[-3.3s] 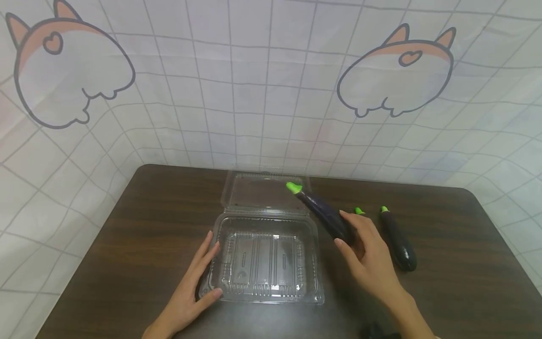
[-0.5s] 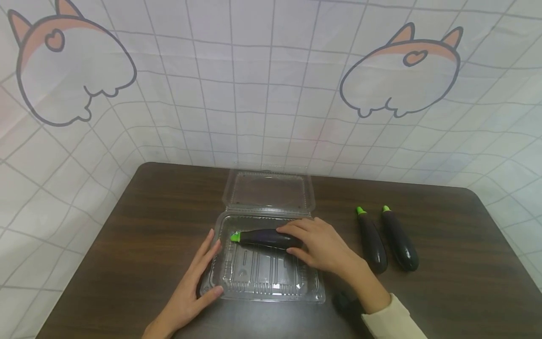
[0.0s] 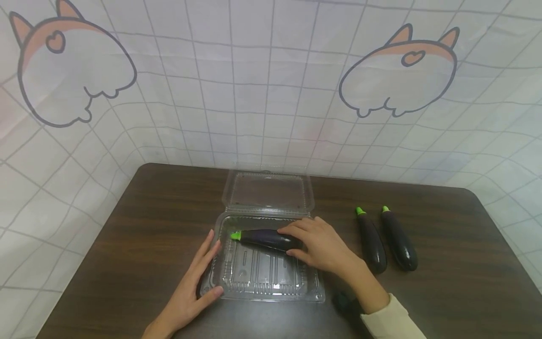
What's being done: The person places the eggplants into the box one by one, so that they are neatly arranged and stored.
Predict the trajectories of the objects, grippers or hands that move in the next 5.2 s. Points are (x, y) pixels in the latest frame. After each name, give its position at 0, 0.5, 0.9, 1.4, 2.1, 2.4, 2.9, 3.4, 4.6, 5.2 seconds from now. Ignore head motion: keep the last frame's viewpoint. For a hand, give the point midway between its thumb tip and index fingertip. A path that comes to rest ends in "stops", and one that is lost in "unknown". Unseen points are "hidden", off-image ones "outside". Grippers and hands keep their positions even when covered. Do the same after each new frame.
right hand: (282, 239) (282, 239) (282, 238) (282, 236) (297, 233) (318, 234) (347, 240) (375, 243) (366, 249) (365, 248)

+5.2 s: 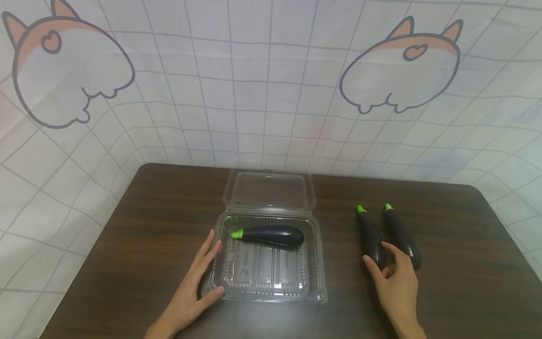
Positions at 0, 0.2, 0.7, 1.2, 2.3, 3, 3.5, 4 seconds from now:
dark purple eggplant with green stem: (371, 238) (370, 238) (367, 237) (368, 238) (367, 231) (344, 225) (315, 228) (294, 232)
right hand: (368, 247) (368, 247) (370, 248) (373, 247) (371, 238) (351, 234) (329, 235) (309, 238)

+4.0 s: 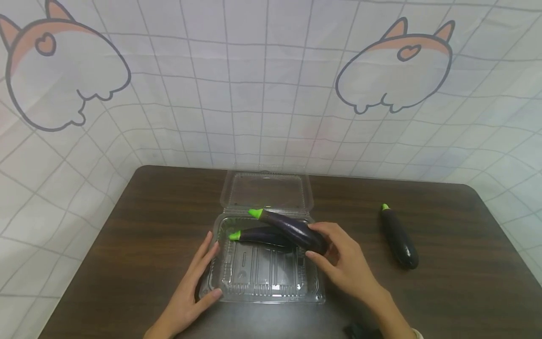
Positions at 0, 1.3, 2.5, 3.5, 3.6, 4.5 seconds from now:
dark purple eggplant with green stem: (290, 230) (273, 239) (269, 249) (266, 253) stops
right hand: (307, 238) (289, 244) (283, 250) stops

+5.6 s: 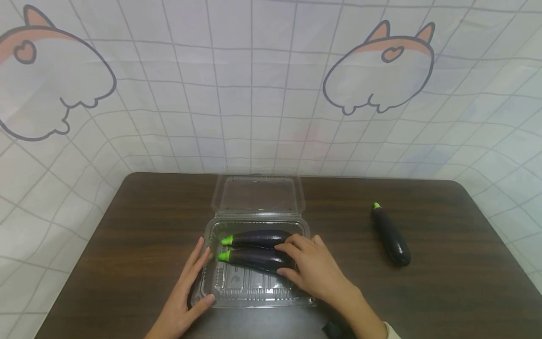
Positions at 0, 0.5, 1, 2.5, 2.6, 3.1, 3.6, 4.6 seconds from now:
right hand: (276, 255) (277, 255) (277, 254) (351, 232) (358, 232) (386, 235) (391, 239) (390, 243)

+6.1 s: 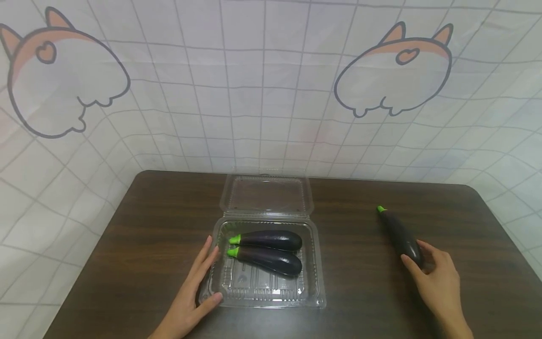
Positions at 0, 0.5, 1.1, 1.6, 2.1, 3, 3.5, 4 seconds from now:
dark purple eggplant with green stem: (401, 237) (397, 229) (381, 219) (363, 215) (343, 216) (308, 228) (289, 237) (270, 253)
right hand: (404, 245) (402, 240) (387, 230) (371, 225) (355, 225) (325, 233) (308, 243) (289, 258)

